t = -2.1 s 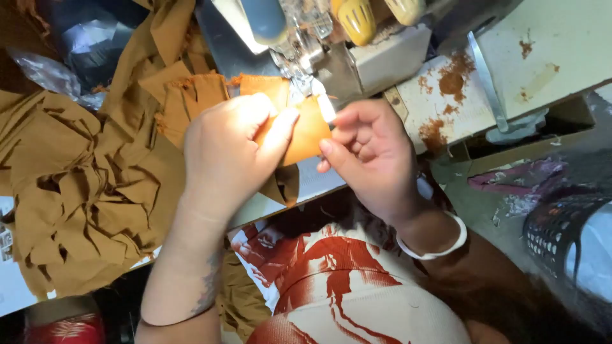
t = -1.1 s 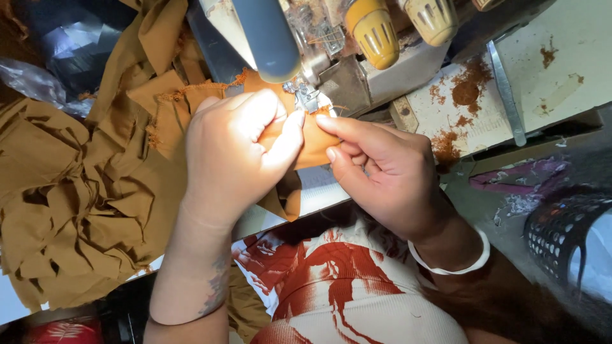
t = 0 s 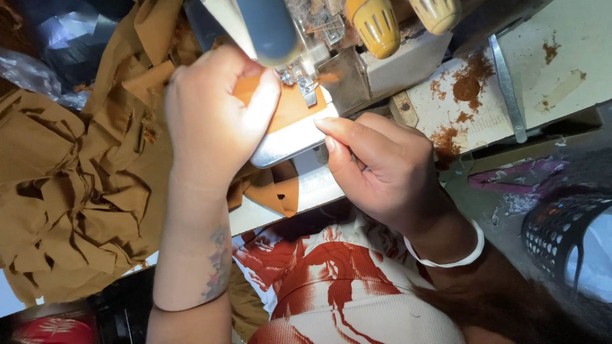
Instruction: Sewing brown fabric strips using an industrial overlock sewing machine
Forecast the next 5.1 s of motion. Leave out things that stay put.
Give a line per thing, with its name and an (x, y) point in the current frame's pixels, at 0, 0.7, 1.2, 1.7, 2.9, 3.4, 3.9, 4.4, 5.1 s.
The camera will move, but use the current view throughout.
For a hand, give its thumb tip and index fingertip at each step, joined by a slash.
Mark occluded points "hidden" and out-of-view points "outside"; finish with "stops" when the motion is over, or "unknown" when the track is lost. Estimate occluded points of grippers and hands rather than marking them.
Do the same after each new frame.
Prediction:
brown fabric strip: (289, 105) (228, 89) (228, 89) (228, 89) (228, 89) (228, 89) (228, 89) hidden hidden
brown fabric strip: hidden hidden hidden hidden (286, 232) (306, 157) (292, 132) (258, 85) (226, 162)
left hand: (267, 75)/(256, 78) (94, 178)/(80, 172) (23, 154)/(26, 153) unknown
right hand: (337, 137)/(321, 122) (366, 150)/(363, 136) (357, 147)/(359, 134) (349, 148)/(354, 137) (308, 239)/(309, 233) (335, 163)/(351, 140) (320, 136)/(317, 128) (324, 139)/(320, 135) (260, 223)/(245, 187)

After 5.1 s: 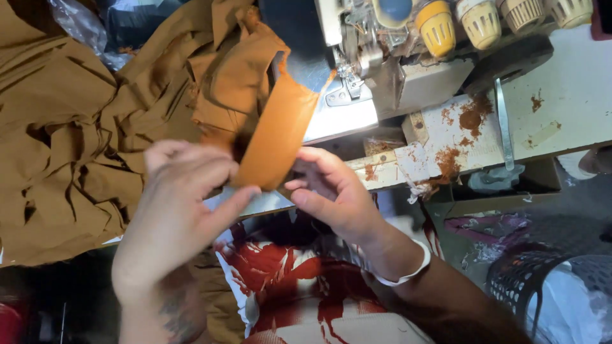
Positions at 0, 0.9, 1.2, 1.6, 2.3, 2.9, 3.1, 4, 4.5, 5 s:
brown fabric strip: (277, 134) (323, 152) (370, 183) (353, 189) (347, 176) (355, 180) (361, 170) (351, 133) (343, 114) (304, 77)
left hand: (259, 194)/(241, 187) (299, 118)/(300, 86) (378, 186)/(363, 163) (356, 158)/(354, 162) (361, 172)/(344, 170) (364, 172)/(338, 166) (366, 151)/(362, 155) (334, 159)/(355, 111) (333, 143)/(341, 93) (329, 151)/(295, 76)
right hand: (296, 193)/(287, 161) (372, 194)/(370, 201) (361, 181)/(372, 181) (382, 179)/(366, 179) (369, 176)/(362, 168) (383, 162)/(370, 163) (362, 174)/(369, 161) (370, 140)/(370, 130) (372, 128)/(371, 113) (367, 160)/(368, 148)

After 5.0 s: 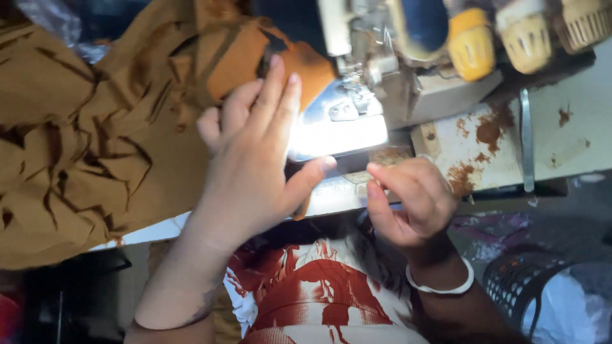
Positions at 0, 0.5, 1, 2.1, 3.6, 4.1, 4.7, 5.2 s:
brown fabric strip: (306, 75) (291, 88) (291, 88) (291, 88) hidden hidden hidden hidden
brown fabric strip: hidden hidden hidden (313, 133) (296, 174) (325, 186) (335, 185) (339, 194)
left hand: (332, 167)/(295, 79) (31, 131)/(22, 92) unknown
right hand: (375, 178)/(376, 166) (340, 189)/(339, 182) (337, 192)/(331, 176) (388, 160)/(384, 151) (296, 263)/(288, 226) (344, 301)/(345, 290) (348, 282)/(355, 284) (369, 270)/(352, 286)

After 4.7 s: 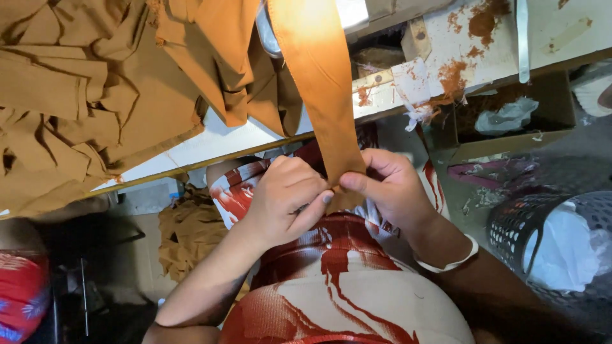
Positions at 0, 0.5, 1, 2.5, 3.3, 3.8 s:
brown fabric strip: (322, 91) (326, 98) (321, 50) (329, 10) outside outside
left hand: (329, 190)/(323, 203) (316, 194)/(320, 198) (399, 177)/(378, 152) outside outside outside
right hand: (339, 179)/(345, 181) (358, 161)/(341, 177) (369, 197)/(379, 170) (360, 23)/outside (376, 43)/(379, 20) (364, 54)/(373, 41)

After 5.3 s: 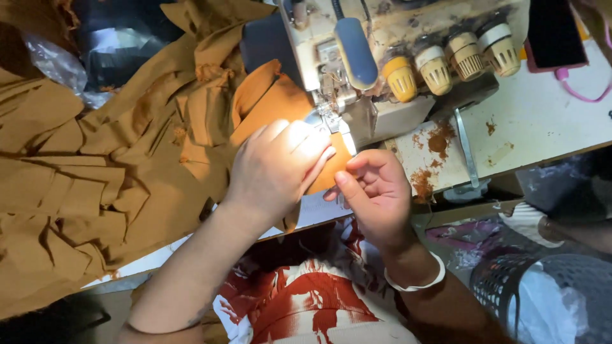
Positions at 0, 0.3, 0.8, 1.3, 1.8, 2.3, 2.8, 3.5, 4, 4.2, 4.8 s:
brown fabric strip: (330, 164) (334, 152) (305, 120) (279, 153) (325, 188) (324, 198) (322, 181) (330, 157) (327, 144) (307, 123) (251, 124)
left hand: (329, 151)/(314, 152) (328, 159)/(321, 140) (304, 124)/(298, 99) (271, 199)/(241, 150) (296, 291)/(295, 282) (365, 286)/(349, 287) (394, 294)/(405, 276) (309, 138)/(287, 156) (311, 123)/(290, 134) (297, 100)/(280, 107) (161, 151)/(153, 148)
right hand: (340, 178)/(351, 170) (343, 172)/(342, 157) (347, 171)/(345, 157) (309, 202)/(301, 182) (350, 284)/(349, 289) (350, 298)/(373, 305) (382, 302)/(386, 306) (351, 176)/(371, 160) (360, 168)/(351, 153) (359, 165)/(351, 152) (369, 171)/(366, 160)

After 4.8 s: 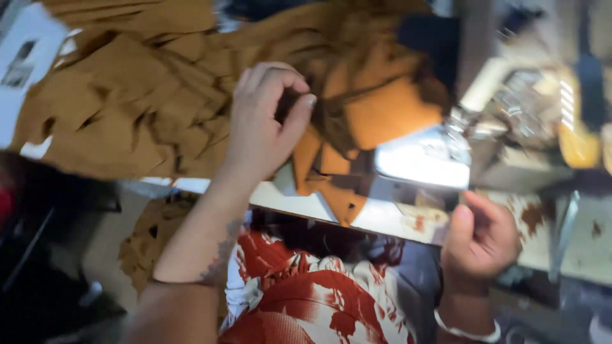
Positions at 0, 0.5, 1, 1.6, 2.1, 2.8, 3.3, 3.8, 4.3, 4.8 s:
brown fabric strip: hidden hidden (149, 83) (224, 230) (409, 199) (450, 178) (433, 143) (400, 126) (371, 215) (388, 209)
left hand: (304, 95)/(299, 90) (108, 62)/(111, 59) (121, 38)/(87, 14) (202, 240)/(203, 202) (403, 180)/(399, 170) (442, 151)/(440, 138) (441, 116)/(428, 108) (390, 129)/(371, 102) (314, 296)/(338, 246) (370, 273)/(365, 237)
right hand: (467, 207)/(468, 196) (457, 199)/(459, 189) (406, 223)/(403, 213) (245, 227)/(239, 216) (415, 211)/(445, 199) (474, 199)/(465, 190) (469, 198)/(464, 189) (423, 212)/(418, 208) (353, 268)/(342, 250) (368, 299)/(371, 300)

